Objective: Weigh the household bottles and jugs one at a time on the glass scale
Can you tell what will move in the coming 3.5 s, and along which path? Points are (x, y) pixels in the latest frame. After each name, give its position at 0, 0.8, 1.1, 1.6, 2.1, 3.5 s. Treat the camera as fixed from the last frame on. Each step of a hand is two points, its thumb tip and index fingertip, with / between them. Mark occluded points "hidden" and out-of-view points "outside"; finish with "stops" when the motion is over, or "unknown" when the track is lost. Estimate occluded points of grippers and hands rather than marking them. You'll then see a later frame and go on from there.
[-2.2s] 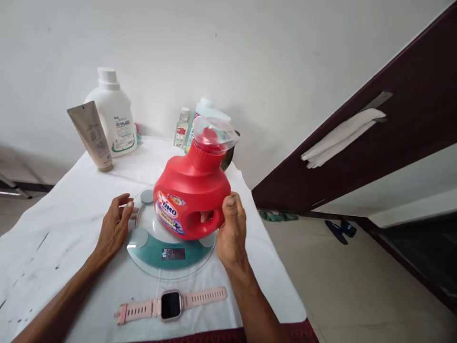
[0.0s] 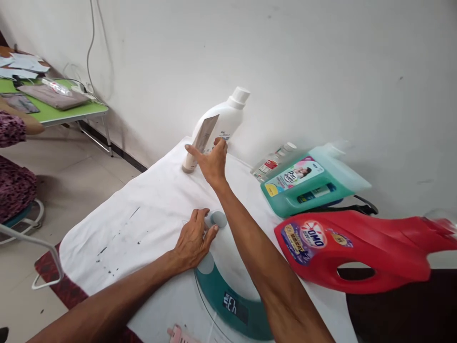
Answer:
beige Rejoice conditioner tube: (201, 141) (327, 198) (315, 258) (315, 262) (310, 244) (262, 247)
left hand: (215, 223)/(212, 214) (211, 224)/(209, 213) (210, 223)/(207, 213) (211, 225)/(206, 214) (215, 226)/(208, 214) (276, 293)/(267, 260)
right hand: (185, 145)/(210, 140) (288, 200)/(288, 197) (286, 259)/(290, 253) (334, 330)/(310, 278) (337, 316)/(299, 311) (335, 306)/(304, 315)

